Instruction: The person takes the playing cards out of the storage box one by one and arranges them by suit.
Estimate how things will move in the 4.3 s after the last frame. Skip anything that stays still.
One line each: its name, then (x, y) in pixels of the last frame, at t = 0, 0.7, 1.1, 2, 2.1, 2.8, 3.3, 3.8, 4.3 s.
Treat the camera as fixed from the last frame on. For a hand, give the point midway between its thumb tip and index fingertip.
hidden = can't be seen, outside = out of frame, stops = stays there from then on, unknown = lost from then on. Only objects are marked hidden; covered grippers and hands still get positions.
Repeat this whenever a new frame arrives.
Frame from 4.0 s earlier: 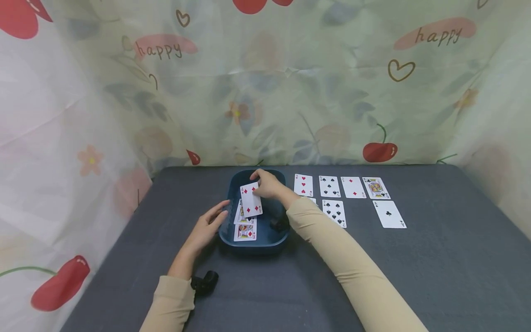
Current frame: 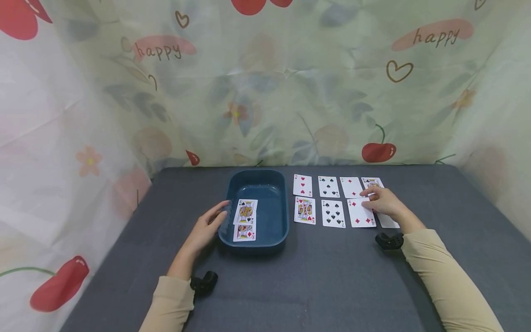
right hand: (358, 198) (351, 197) (329, 194) (279, 188) (273, 188) (243, 189) (243, 197) (246, 205) (246, 207)

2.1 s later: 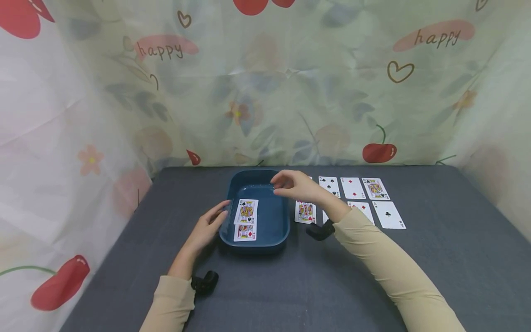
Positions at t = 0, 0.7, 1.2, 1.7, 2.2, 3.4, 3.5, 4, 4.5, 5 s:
king of spades card: (246, 211) (246, 211) (246, 211) (246, 211) (246, 211) (243, 219) (243, 214) (247, 201) (259, 198) (271, 198)
right hand: (273, 187) (244, 188) (244, 197) (246, 205) (247, 206) (245, 205) (245, 202) (248, 189) (260, 185) (273, 185)

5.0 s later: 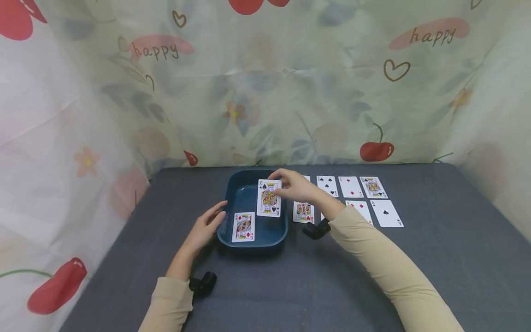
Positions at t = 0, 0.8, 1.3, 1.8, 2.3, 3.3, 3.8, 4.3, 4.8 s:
king of spades card: (269, 198) (303, 200) (319, 206) (333, 217) (339, 233) (338, 246) stops
right hand: (271, 185) (304, 187) (321, 193) (333, 203) (337, 218) (338, 225) (324, 214) (288, 205) (255, 197)

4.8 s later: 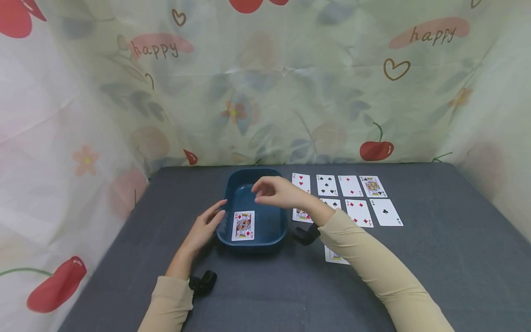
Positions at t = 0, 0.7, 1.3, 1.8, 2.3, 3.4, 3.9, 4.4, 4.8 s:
king of diamonds card: (243, 226) (243, 226) (243, 226) (243, 226) (242, 226) (259, 205) (275, 201) (291, 199) (304, 202)
right hand: (255, 196) (239, 195) (239, 212) (243, 215) (242, 213) (257, 190) (274, 187) (290, 185) (302, 187)

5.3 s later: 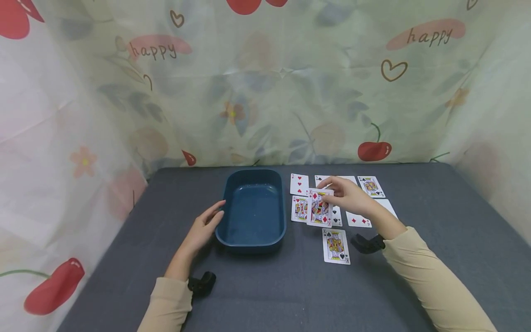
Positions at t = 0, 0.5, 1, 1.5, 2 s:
king of diamonds card: (320, 207) (343, 218) (362, 231) (367, 243) (368, 247)
right hand: (318, 193) (338, 203) (355, 214) (359, 225) (359, 228)

